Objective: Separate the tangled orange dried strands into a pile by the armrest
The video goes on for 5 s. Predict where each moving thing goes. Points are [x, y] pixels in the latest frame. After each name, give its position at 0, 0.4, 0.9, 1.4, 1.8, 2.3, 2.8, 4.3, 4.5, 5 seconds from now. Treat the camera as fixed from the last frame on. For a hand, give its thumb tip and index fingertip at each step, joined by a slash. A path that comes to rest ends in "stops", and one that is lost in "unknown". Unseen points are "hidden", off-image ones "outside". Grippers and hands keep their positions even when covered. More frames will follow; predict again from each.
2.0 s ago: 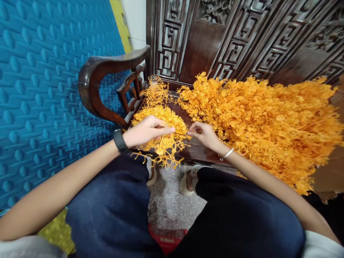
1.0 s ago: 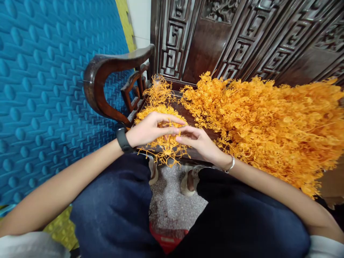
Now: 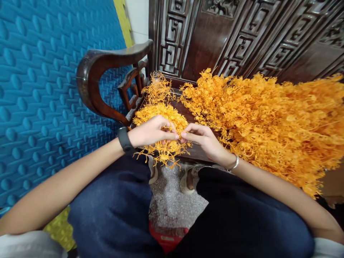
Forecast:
tangled orange branching sprig: [164, 150] [159, 150] [160, 147] [162, 148] [169, 151] [168, 150] [169, 151] [160, 148] [163, 147] [171, 144]
left hand: [181, 138]/[177, 140] [174, 131]/[166, 134] [178, 129]/[174, 132] [180, 125]/[177, 129] [186, 143]/[180, 135] [181, 141]/[167, 141] [181, 140]/[176, 144] [165, 140]/[169, 135] [167, 136]/[171, 132] [173, 132]/[177, 127]
right hand: [180, 135]/[182, 139] [205, 117]/[206, 121] [193, 139]/[193, 136] [177, 144]/[176, 137] [181, 134]/[186, 135] [178, 137]/[180, 130] [181, 129]/[184, 129] [188, 136]/[189, 133] [185, 133]/[184, 132] [178, 139]/[178, 131]

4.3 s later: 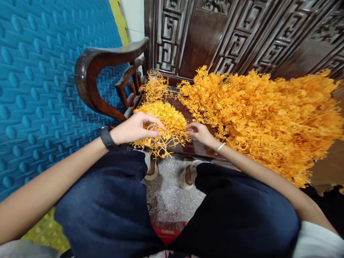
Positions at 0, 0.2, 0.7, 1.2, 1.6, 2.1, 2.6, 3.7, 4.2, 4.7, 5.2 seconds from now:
tangled orange branching sprig: [158, 143] [160, 142] [168, 138] [173, 141] [172, 141] [173, 133] [172, 127] [174, 157] [184, 149] [175, 152] [171, 149]
left hand: [163, 135]/[166, 131] [164, 131]/[168, 127] [170, 127]/[173, 122] [173, 131]/[176, 122] [180, 134]/[178, 127] [176, 112]/[182, 117] [122, 73]/[161, 105] [193, 154]/[199, 108] [184, 138]/[183, 129] [180, 136]/[177, 138] [178, 134]/[164, 141]
right hand: [186, 132]/[186, 130] [182, 129]/[181, 128] [174, 134]/[175, 126] [179, 126]/[177, 127] [182, 124]/[181, 123] [186, 119]/[189, 116] [196, 116]/[196, 107] [187, 145]/[184, 132] [191, 126]/[194, 117] [176, 135]/[179, 124] [180, 123]/[188, 125]

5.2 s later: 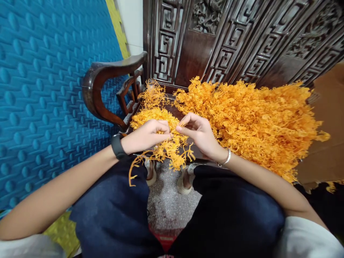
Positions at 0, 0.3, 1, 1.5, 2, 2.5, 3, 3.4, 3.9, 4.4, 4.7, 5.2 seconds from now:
tangled orange branching sprig: [168, 150] [165, 147] [170, 159] [169, 154] [167, 144] [169, 141] [159, 159] [152, 156] [151, 158] [143, 173] [144, 163] [148, 154]
left hand: [174, 136]/[162, 143] [175, 132]/[159, 140] [176, 145]/[166, 152] [174, 141]/[169, 147] [170, 128]/[165, 136] [169, 131]/[166, 133] [180, 146]/[177, 146] [178, 137]/[170, 144] [174, 138]/[169, 146] [173, 143]/[166, 154] [171, 141]/[164, 149] [166, 133]/[165, 140]
right hand: [176, 127]/[183, 128] [183, 112]/[192, 116] [186, 132]/[187, 129] [182, 127]/[179, 127] [176, 137]/[172, 131] [177, 135]/[175, 132] [175, 132]/[177, 130] [174, 134]/[176, 128] [177, 126]/[185, 120] [214, 100]/[224, 100] [182, 128]/[184, 126] [178, 127]/[177, 128]

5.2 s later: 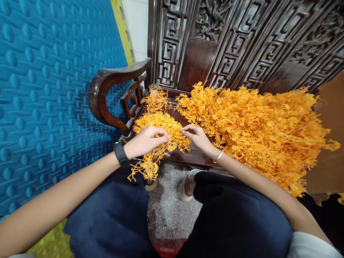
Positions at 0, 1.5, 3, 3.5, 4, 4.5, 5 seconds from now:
tangled orange branching sprig: [150, 161] [159, 152] [163, 163] [163, 159] [161, 151] [157, 156] [158, 149]
left hand: [169, 139]/[168, 146] [176, 136]/[169, 129] [180, 138]/[171, 148] [180, 130]/[173, 141] [174, 129]/[166, 137] [179, 144]/[169, 137] [178, 132]/[171, 131]
right hand: [181, 132]/[180, 133] [177, 140]/[180, 136] [183, 127]/[187, 129] [184, 114]/[189, 116] [181, 135]/[185, 133] [183, 138]/[182, 134] [180, 131]/[177, 133]

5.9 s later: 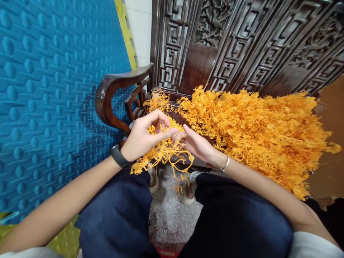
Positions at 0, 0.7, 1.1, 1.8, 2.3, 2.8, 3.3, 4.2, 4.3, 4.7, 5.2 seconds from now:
tangled orange branching sprig: [164, 152] [188, 136] [176, 154] [165, 155] [167, 152] [162, 158] [159, 156] [156, 156] [156, 155] [158, 157] [153, 162]
left hand: [176, 131]/[169, 128] [150, 100]/[174, 110] [182, 144]/[180, 138] [180, 137]/[175, 135] [176, 129]/[171, 126] [181, 137]/[177, 142] [179, 137]/[167, 142] [177, 143]/[171, 144] [178, 143]/[170, 146] [177, 145]/[170, 147] [172, 147]/[166, 151]
right hand: [184, 125]/[177, 145] [187, 135]/[188, 131] [172, 148]/[168, 147] [182, 136]/[187, 135] [187, 128]/[192, 127] [182, 127]/[185, 125] [190, 132]/[190, 128] [184, 136]/[177, 135] [185, 131]/[178, 126] [182, 137]/[182, 136] [194, 120]/[197, 121]

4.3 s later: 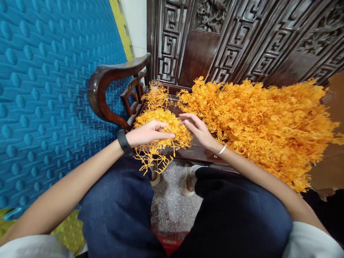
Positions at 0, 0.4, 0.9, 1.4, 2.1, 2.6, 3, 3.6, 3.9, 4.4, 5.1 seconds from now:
tangled orange branching sprig: [155, 150] [156, 152] [151, 157] [150, 153] [152, 155] [157, 157] [150, 161] [136, 167] [130, 164] [133, 159] [146, 151]
left hand: [177, 137]/[169, 140] [176, 139]/[168, 142] [170, 141]/[164, 146] [169, 139]/[161, 143] [172, 142]/[164, 140] [177, 150]/[166, 148] [170, 145]/[157, 147] [157, 149]/[143, 153] [151, 146]/[137, 151] [152, 142]/[136, 146] [161, 144]/[159, 133]
right hand: [185, 125]/[178, 120] [181, 131]/[181, 130] [194, 113]/[197, 114] [194, 138]/[192, 139] [189, 137]/[186, 137] [171, 146]/[170, 142] [171, 136]/[172, 137] [176, 118]/[177, 119] [173, 123]/[172, 122] [170, 133]/[168, 132] [165, 137]/[162, 128]

